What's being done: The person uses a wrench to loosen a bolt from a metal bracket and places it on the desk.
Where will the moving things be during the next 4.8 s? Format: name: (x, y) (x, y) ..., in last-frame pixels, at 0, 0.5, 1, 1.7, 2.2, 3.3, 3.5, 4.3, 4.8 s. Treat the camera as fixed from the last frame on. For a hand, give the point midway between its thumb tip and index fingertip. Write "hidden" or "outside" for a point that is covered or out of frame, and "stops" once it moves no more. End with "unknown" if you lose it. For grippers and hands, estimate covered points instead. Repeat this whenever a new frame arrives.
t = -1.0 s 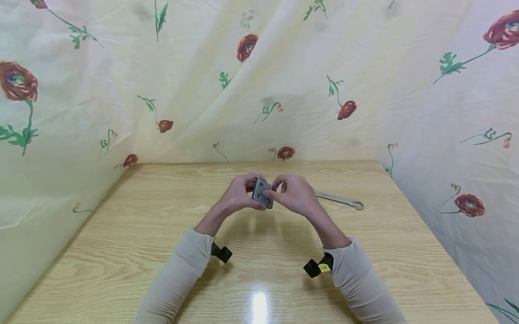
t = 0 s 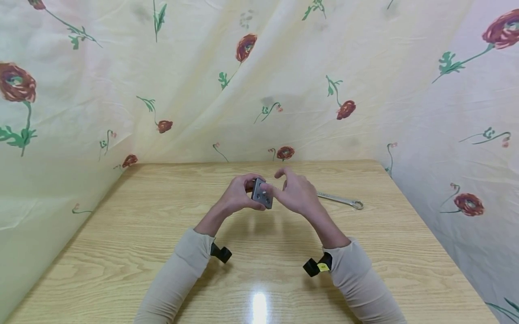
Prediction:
right hand: (276, 182) (279, 192) (279, 193) (278, 192) (275, 188) (278, 194) (277, 192) (279, 190) (278, 184)

